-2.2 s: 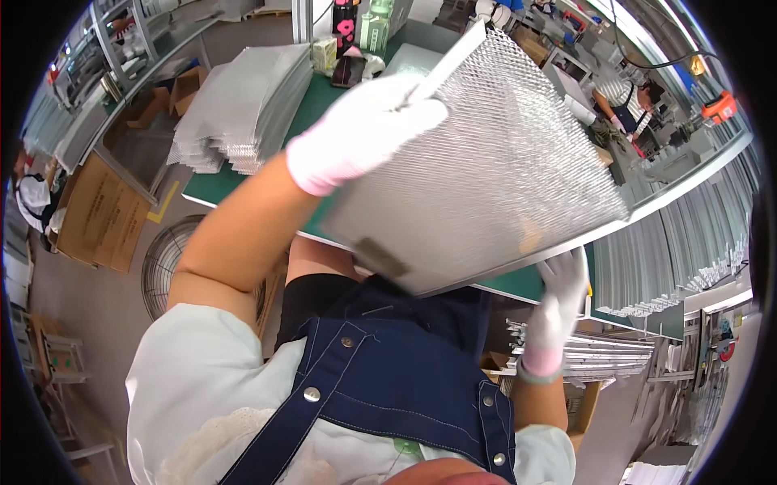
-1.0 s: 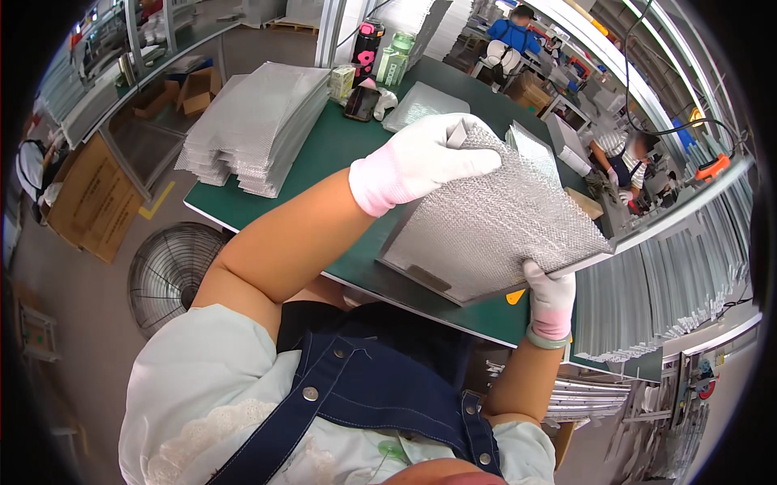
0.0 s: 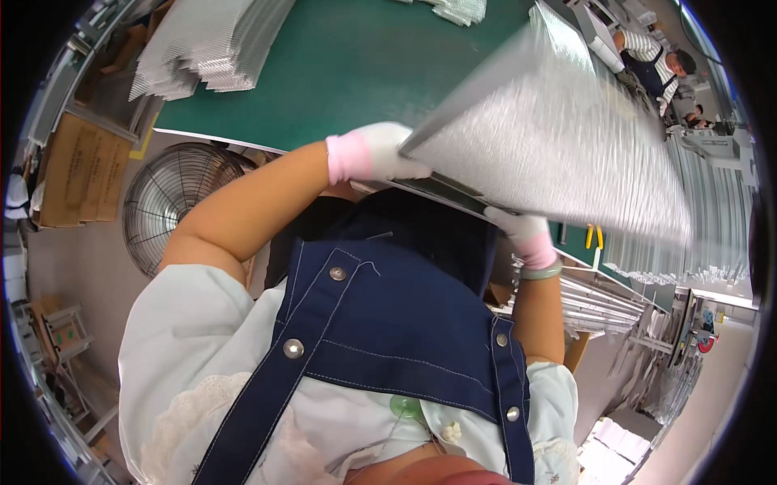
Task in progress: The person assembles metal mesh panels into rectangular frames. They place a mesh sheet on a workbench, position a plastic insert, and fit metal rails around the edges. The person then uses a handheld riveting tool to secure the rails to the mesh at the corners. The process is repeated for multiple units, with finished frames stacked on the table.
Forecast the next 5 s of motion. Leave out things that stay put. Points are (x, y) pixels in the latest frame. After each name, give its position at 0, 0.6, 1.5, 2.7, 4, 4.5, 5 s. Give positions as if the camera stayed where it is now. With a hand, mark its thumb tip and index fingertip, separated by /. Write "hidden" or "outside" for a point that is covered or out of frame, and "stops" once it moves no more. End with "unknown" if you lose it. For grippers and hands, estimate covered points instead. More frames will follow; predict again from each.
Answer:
metal-framed mesh panel: (546, 152) (544, 164) (544, 115) (579, 136) (524, 204) (527, 209) (528, 197)
left hand: (427, 171)/(435, 161) (408, 166)/(415, 148) (538, 37)/(546, 16) (570, 72)/(568, 47) (561, 157)/(554, 135) (569, 153)/(568, 128) (558, 120)/(554, 92)
right hand: (497, 207)/(500, 184) (484, 207)/(489, 193) (603, 154)/(603, 120) (664, 163)/(672, 116) (585, 184)/(584, 160) (582, 164)/(591, 167) (594, 171)/(595, 170)

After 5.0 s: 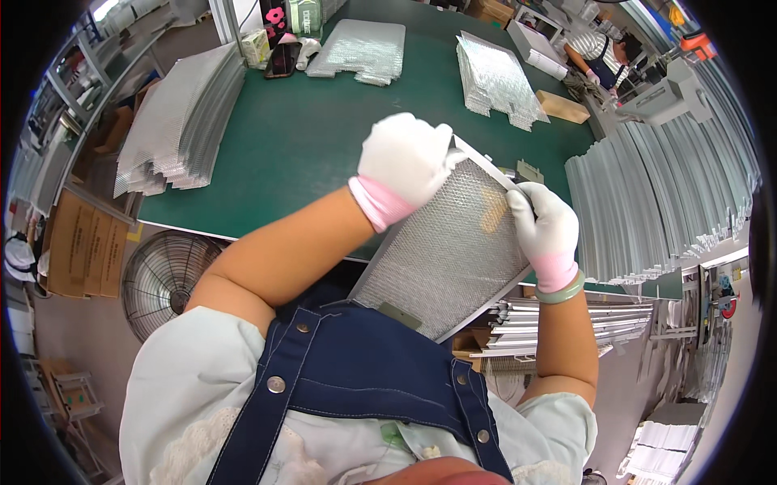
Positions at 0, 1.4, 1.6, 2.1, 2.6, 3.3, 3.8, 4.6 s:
metal-framed mesh panel: (443, 242) (434, 255) (434, 258) (472, 232) (414, 157) (413, 142) (408, 146) (438, 124)
small mallet with yellow tip: (515, 244) (515, 244) (515, 244) (515, 244) (515, 244) (550, 227) (601, 216) (526, 192)
left hand: (455, 157)/(444, 130) (449, 187)/(451, 154) (449, 193)/(443, 144) (462, 190)/(470, 135) (480, 251)/(476, 196) (482, 245)/(481, 195) (481, 245)/(474, 200) (490, 225)/(488, 188)
right hand: (512, 194)/(517, 193) (488, 200)/(490, 176) (486, 194)/(488, 171) (548, 196)/(556, 170) (454, 248)/(459, 226) (552, 251)/(557, 238) (585, 259)/(588, 224) (529, 212)/(532, 202)

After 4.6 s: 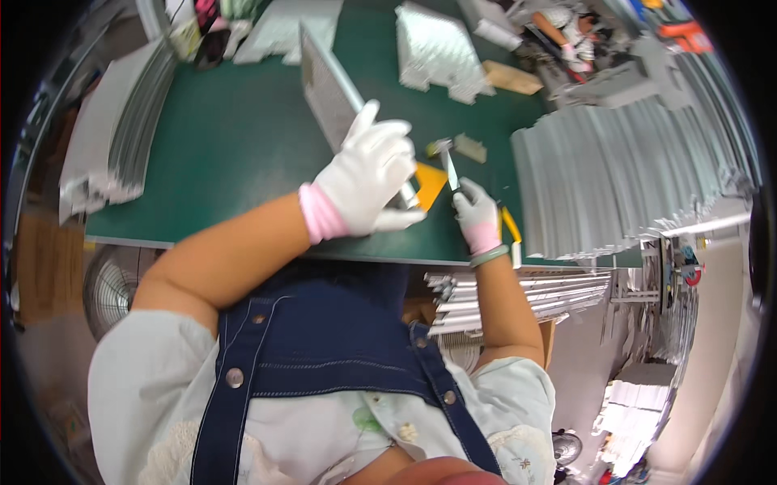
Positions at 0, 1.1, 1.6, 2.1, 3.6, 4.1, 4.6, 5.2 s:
metal-framed mesh panel: (348, 112) (357, 112) (357, 110) (357, 115) (298, 188) (409, 316) (426, 315) (427, 283)
small mallet with yellow tip: (453, 176) (452, 214) stops
gray and orange riveting tool: (631, 80) (571, 102) (570, 101) (542, 78) (549, 115) (494, 134) (476, 140) (601, 171)
left hand: (411, 214)/(404, 177) (444, 200)/(426, 174) (447, 198)/(431, 171) (443, 191)/(454, 156) (271, 115)/(255, 94) (356, 307)/(355, 296) (367, 306)/(369, 296) (408, 259)/(400, 240)
right hand: (465, 189)/(468, 177) (629, 52)/(632, 28) (611, 70)/(632, 40) (594, 48)/(568, 28) (645, 99)/(632, 97) (585, 123)/(585, 126) (585, 121)/(581, 111) (723, 198)/(724, 169)

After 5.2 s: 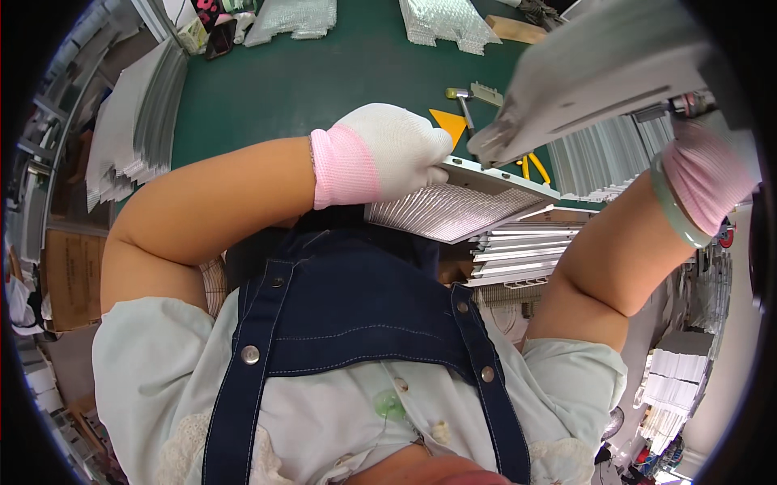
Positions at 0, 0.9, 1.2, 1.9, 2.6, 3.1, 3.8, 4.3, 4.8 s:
metal-framed mesh panel: (455, 202) (458, 203) (456, 204) (384, 43) hidden hidden hidden hidden hidden
gray and orange riveting tool: (607, 73) (560, 64) (584, 63) outside (642, 45) stops
fine notched mesh sheet: hidden hidden hidden hidden (129, 38) (129, 38) (129, 38) (115, 123) (122, 120)
left hand: (433, 178)/(423, 161) (450, 174)/(439, 162) (451, 168)/(442, 158) (220, 57)/(251, 12) unknown

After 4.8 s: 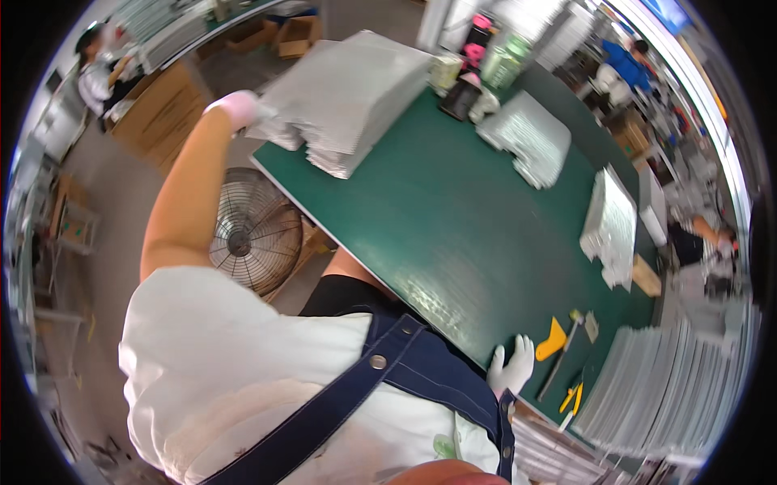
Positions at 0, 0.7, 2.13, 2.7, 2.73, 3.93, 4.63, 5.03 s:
fine notched mesh sheet: (334, 82) (487, 262) (485, 253) (485, 253) (485, 253) (485, 253) (485, 253) hidden
wavy notched mesh sheet: (528, 135) (528, 135) (527, 135) (538, 122) (540, 122) (485, 262) (497, 253) (484, 260)
left hand: (274, 118)/(257, 120) (432, 264)/(432, 241) (504, 137)/(483, 118) (533, 90)/(530, 81) (534, 90)/(534, 81) (456, 260)/(444, 236) stops
right hand: (500, 350)/(520, 337) (485, 310)/(510, 286) (523, 260)/(534, 246) (577, 145)/(581, 144) (581, 146)/(586, 145) (495, 306)/(516, 307) (496, 312)/(519, 309) (493, 305)/(513, 305)

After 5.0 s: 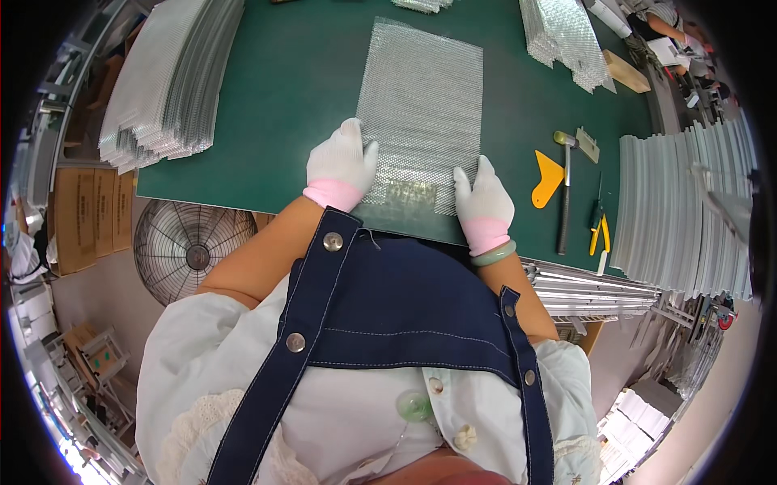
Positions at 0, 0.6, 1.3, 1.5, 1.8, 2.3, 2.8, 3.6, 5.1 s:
shiny notched mesh sheet: (567, 33) (567, 33) (567, 33) (564, 22) (612, 15) (404, 43) (440, 116) (423, 118) (415, 134)
gray plastic insert: (588, 144) (588, 144) (588, 144) (588, 144) (588, 144) (588, 144) (588, 144) (588, 144) (425, 267)
left hand: (375, 144)/(354, 125) (374, 142)/(378, 108) (393, 133)/(392, 94) (392, 135)/(392, 95) (386, 136)/(387, 100) (438, 42)/(438, 9) (391, 128)/(354, 98) (379, 123)/(350, 108) (368, 217)/(378, 229)
right hand: (457, 170)/(483, 157) (457, 174)/(474, 142) (553, 26)/(571, 27) (548, 51)/(566, 44) (626, 40)/(628, 31) (504, 147)/(519, 98) (471, 155)/(507, 136) (463, 151)/(489, 150) (456, 256)/(458, 236)

